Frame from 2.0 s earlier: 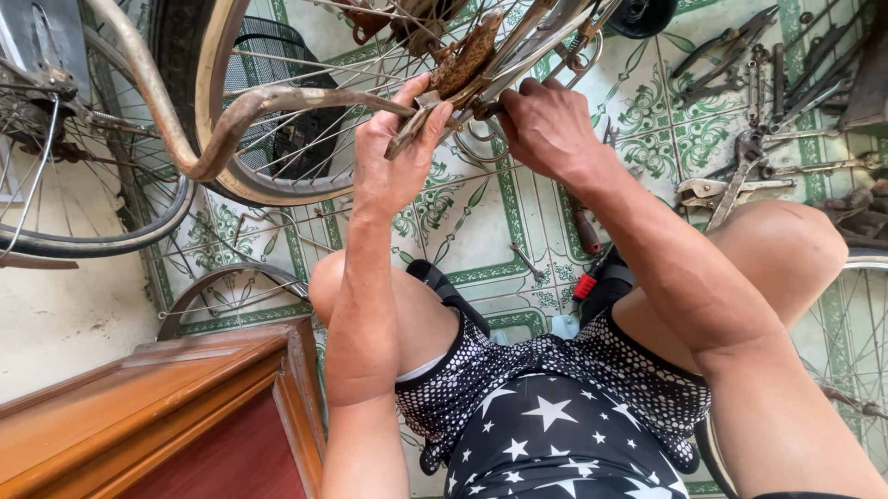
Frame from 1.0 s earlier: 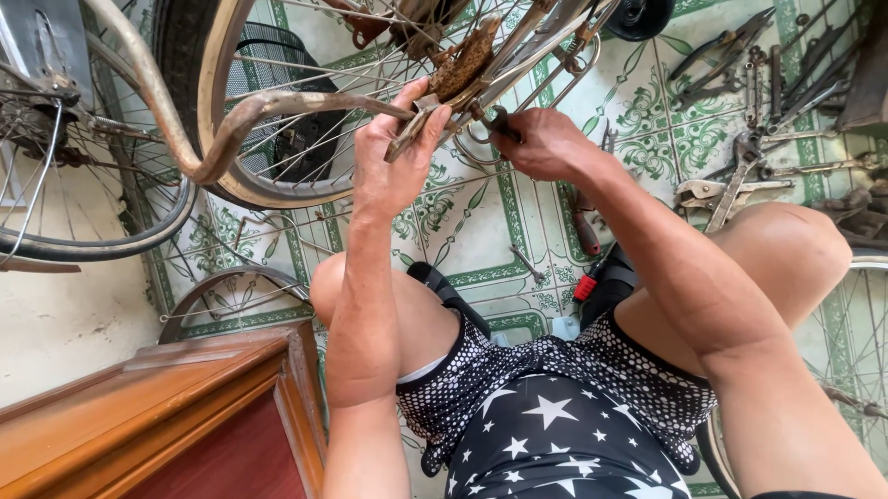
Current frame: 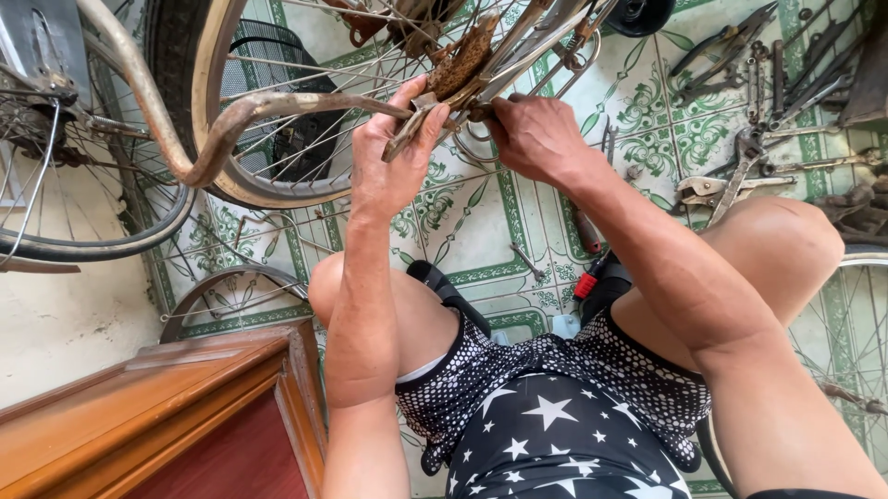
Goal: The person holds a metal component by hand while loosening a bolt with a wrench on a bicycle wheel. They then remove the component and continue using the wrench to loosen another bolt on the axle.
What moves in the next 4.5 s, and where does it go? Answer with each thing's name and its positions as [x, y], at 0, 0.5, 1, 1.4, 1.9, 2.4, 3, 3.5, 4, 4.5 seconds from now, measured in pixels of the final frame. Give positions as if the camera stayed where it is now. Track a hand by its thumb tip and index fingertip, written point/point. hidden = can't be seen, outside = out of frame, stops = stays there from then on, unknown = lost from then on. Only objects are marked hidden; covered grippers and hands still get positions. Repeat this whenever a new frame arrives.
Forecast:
small metal wrench: [487, 114] [487, 112] [501, 129] [476, 163] [464, 157] [485, 117] [481, 123] [485, 115] [486, 161] [457, 174]
right hand: [485, 119]/[498, 128] [489, 118]/[507, 123] [493, 137]/[504, 146] [463, 147]/[464, 162] [456, 138]/[450, 152] [482, 125]/[489, 127] [476, 131]/[488, 146] [491, 120]/[509, 127] [472, 147]/[476, 165] [455, 142]/[447, 154]

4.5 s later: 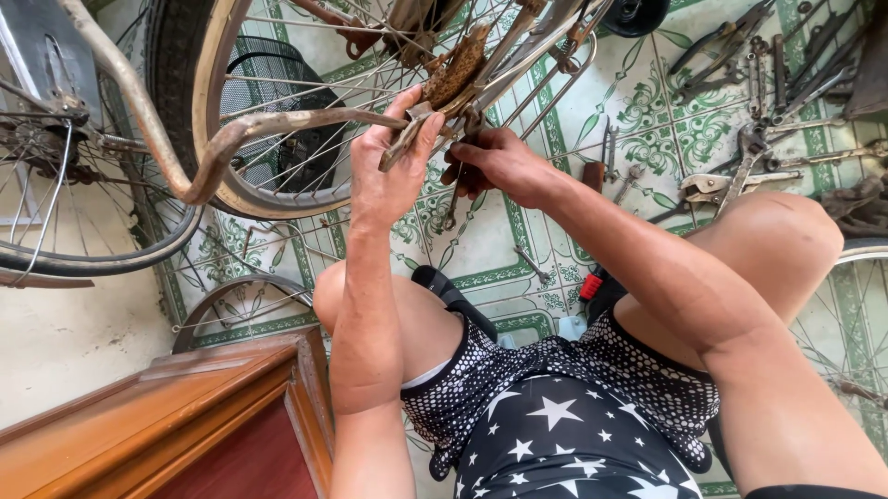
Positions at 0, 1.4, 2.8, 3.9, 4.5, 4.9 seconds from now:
small metal wrench: [459, 177] [486, 123] [473, 168] [491, 115] [481, 162] [481, 132]
right hand: [456, 145]/[449, 158] [489, 133]/[501, 142] [459, 148]/[463, 166] [501, 116]/[515, 124] [464, 148]/[467, 163] [478, 136]/[490, 149]

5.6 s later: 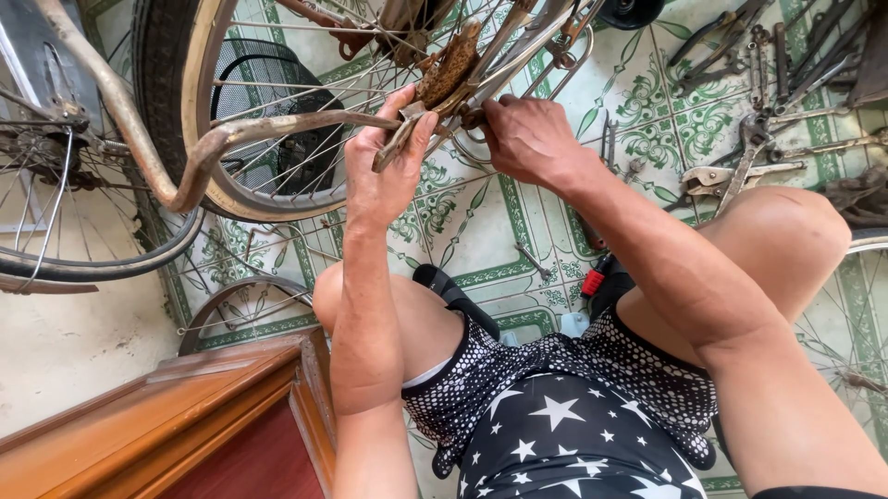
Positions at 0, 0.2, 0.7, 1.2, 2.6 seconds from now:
small metal wrench: [479, 118] [481, 118] [495, 128] [477, 145] [483, 138]
right hand: [483, 124]/[497, 129] [489, 123]/[501, 127] [487, 136]/[500, 150] [465, 143]/[474, 162] [473, 147]/[483, 159]

